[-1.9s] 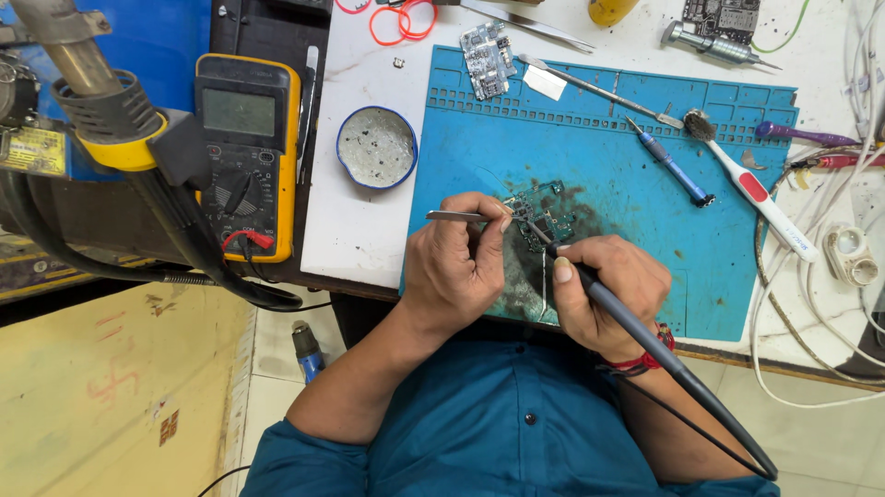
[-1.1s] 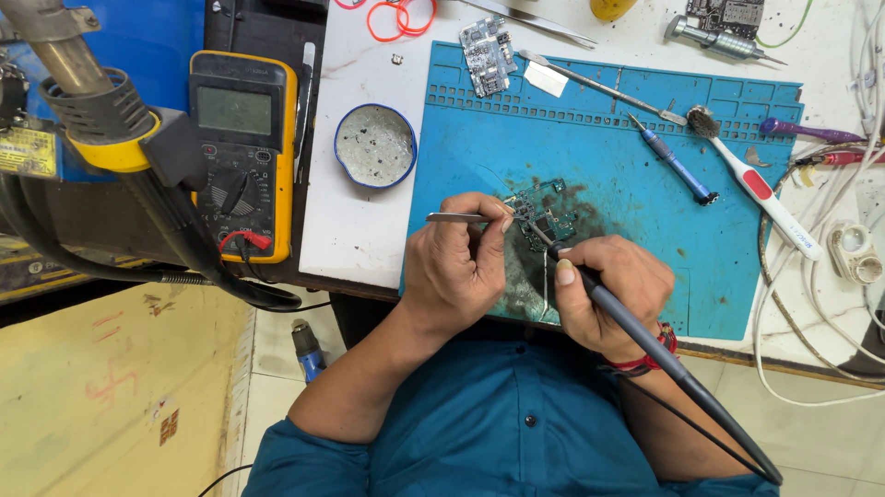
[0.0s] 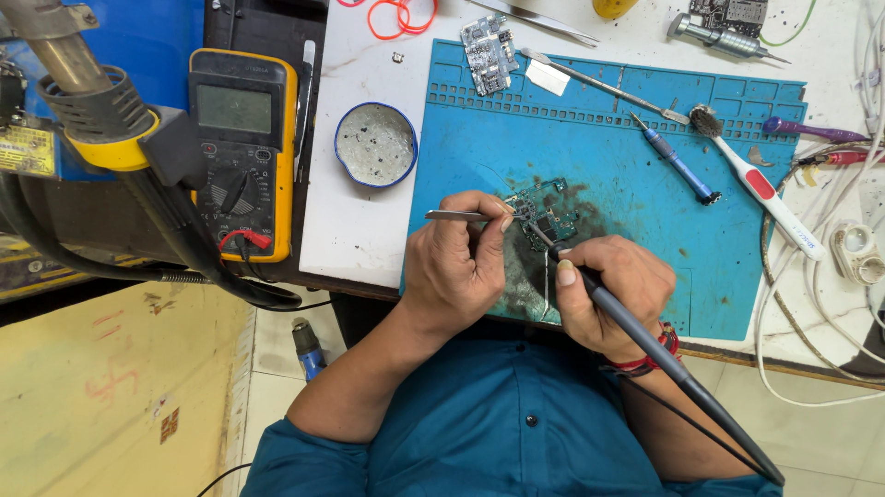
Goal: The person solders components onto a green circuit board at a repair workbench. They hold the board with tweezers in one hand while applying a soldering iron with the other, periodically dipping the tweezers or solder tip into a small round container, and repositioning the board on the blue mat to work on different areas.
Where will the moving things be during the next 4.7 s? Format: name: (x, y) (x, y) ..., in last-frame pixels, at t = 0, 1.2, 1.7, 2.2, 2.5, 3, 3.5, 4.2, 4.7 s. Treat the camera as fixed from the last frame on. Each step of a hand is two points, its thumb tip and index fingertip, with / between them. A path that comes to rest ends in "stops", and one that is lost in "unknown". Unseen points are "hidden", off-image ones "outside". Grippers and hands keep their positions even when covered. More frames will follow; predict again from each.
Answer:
soldering iron with dark grey handle: (608, 302) (608, 301) (609, 299) (610, 299) (622, 296) (626, 285) (620, 284) stops
right hand: (563, 255)/(573, 253) (566, 256)/(575, 254) (567, 255)/(576, 255) (568, 254)/(576, 254) (578, 252)/(595, 242) (568, 259)/(592, 242) (560, 258)/(583, 243) stops

